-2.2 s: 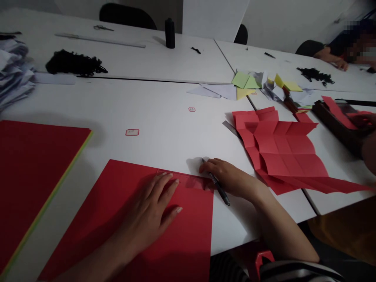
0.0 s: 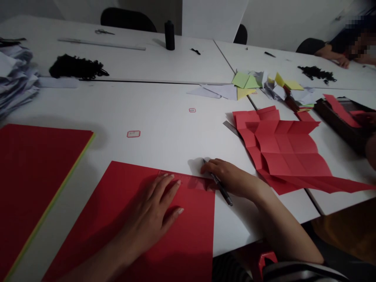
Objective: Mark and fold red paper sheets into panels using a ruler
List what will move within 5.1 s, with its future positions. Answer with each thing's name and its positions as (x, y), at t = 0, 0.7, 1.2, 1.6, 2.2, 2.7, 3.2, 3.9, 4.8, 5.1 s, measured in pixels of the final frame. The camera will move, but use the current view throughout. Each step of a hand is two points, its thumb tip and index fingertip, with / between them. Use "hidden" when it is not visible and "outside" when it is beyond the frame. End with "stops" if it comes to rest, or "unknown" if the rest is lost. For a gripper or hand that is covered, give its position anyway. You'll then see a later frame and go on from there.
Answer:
clear plastic ruler: (201, 184) (201, 184) (201, 184) (198, 187) (192, 188) (192, 189) (193, 190) (211, 195) (171, 184) (170, 181)
black pen: (219, 184) (218, 183) (219, 184) (213, 158) (173, 153) (173, 154) (173, 151) (216, 210) (195, 192) (198, 189)
left hand: (179, 206)/(181, 182) (179, 207)/(180, 182) (179, 206)/(180, 183) (180, 208)/(180, 186) (180, 209)/(180, 187) (180, 210)/(181, 187) (180, 209)/(181, 187) (181, 206)/(185, 187) (152, 202)/(158, 186) (154, 200)/(158, 183)
right hand: (209, 184)/(202, 177) (208, 184)/(202, 177) (209, 184)/(202, 178) (190, 163)/(187, 168) (155, 167)/(167, 166) (156, 168)/(167, 167) (155, 164)/(166, 163) (202, 200)/(189, 199) (177, 188)/(169, 182) (180, 187)/(177, 180)

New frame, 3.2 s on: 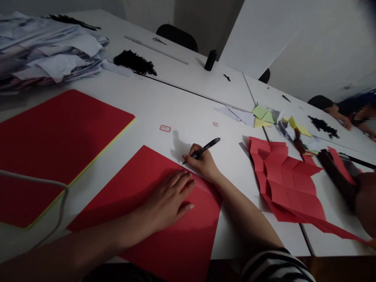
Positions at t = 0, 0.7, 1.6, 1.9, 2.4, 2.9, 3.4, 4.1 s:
flat red paper sheet: (156, 215) (156, 215) (166, 213) stops
clear plastic ruler: (206, 189) (224, 197) (191, 178) (190, 175) (193, 177) stops
black pen: (201, 150) (226, 212) (212, 190) (213, 189) (216, 191) stops
left hand: (192, 203)/(196, 183) (195, 199)/(204, 183) (172, 187)/(180, 175) (173, 187)/(180, 173) (173, 187)/(181, 173) (173, 187)/(183, 174) stops
right hand: (184, 156)/(192, 158) (215, 200)/(204, 195) (197, 182)/(191, 175) (197, 182)/(195, 176) (201, 184)/(198, 177) (204, 184)/(200, 179) stops

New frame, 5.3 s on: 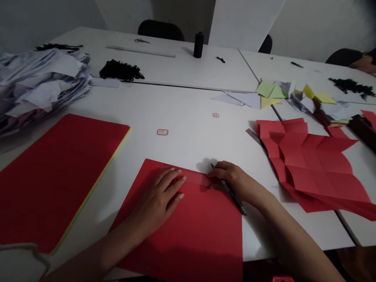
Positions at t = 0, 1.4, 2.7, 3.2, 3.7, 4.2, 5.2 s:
flat red paper sheet: (182, 221) (182, 221) (182, 221) (182, 221) (190, 218) (177, 247) (168, 233)
clear plastic ruler: (200, 179) (193, 180) (205, 186) (199, 184) (215, 173) (202, 165) (203, 179)
black pen: (229, 190) (175, 149) (217, 152) (227, 196) (222, 189) (209, 181) (212, 198)
left hand: (180, 193)/(188, 180) (181, 196)/(187, 182) (181, 195)/(188, 182) (144, 174)/(149, 162) (179, 205)/(177, 185) (174, 205)/(198, 203) (185, 187)/(186, 170)
right hand: (212, 183)/(205, 181) (157, 158)/(169, 160) (190, 153)/(192, 148) (207, 194)/(199, 182) (218, 176)/(204, 170) (209, 167)/(197, 164) (208, 180)/(196, 177)

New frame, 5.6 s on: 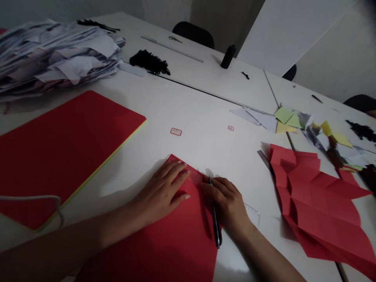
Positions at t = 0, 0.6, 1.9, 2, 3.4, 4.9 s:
black pen: (214, 212) (214, 212) (215, 210) (215, 210) (219, 158) (243, 176)
right hand: (213, 191)/(202, 185) (213, 191)/(201, 185) (213, 190)/(201, 184) (212, 190)/(201, 185) (197, 161)/(205, 165) (220, 164)/(214, 160)

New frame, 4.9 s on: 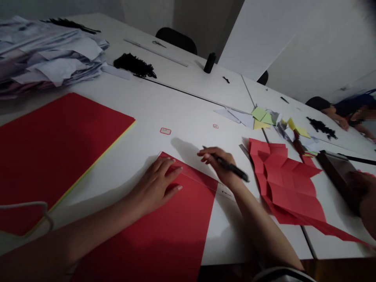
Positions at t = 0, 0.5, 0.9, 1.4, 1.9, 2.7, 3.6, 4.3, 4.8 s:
flat red paper sheet: (157, 231) (157, 231) (156, 229) (161, 218) (159, 215) stops
clear plastic ruler: (199, 178) (202, 178) (228, 193) (228, 184) stops
black pen: (226, 164) (218, 196) (242, 210) (235, 190) (239, 191) (242, 189) (241, 188) (242, 188) (240, 169)
left hand: (179, 184)/(182, 170) (179, 184)/(180, 164) (179, 183)/(179, 163) (204, 189)/(205, 178) (203, 190)/(205, 179) (202, 190)/(207, 181) stops
right hand: (206, 156)/(201, 153) (207, 185)/(196, 181) (227, 199)/(218, 192) (222, 189)/(215, 180) (226, 188)/(219, 180) (229, 187)/(223, 179) (228, 187)/(224, 178) (229, 186)/(223, 178) (219, 167)/(215, 166)

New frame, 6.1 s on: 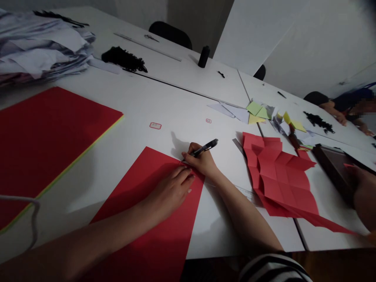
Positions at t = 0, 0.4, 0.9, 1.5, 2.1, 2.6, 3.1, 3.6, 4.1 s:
flat red paper sheet: (148, 213) (148, 213) (148, 213) (148, 213) (149, 209) (150, 214) (167, 206) stops
clear plastic ruler: (214, 180) (215, 180) (216, 182) (214, 173) (217, 168) (221, 165) (223, 161) stops
black pen: (200, 150) (200, 150) (222, 143) (220, 180) (223, 175) (227, 173) (224, 169) stops
left hand: (188, 185)/(195, 181) (189, 185)/(195, 181) (188, 186)/(195, 181) (190, 181)/(195, 171) (153, 144)/(153, 136) (145, 163)/(148, 147) (158, 162)/(157, 147) (156, 157)/(155, 142) (155, 158)/(156, 145)
right hand: (183, 155)/(192, 158) (183, 155)/(192, 158) (201, 142)/(205, 146) (207, 179)/(202, 167) (218, 169)/(210, 161) (223, 166)/(216, 159) (223, 161)/(217, 155) stops

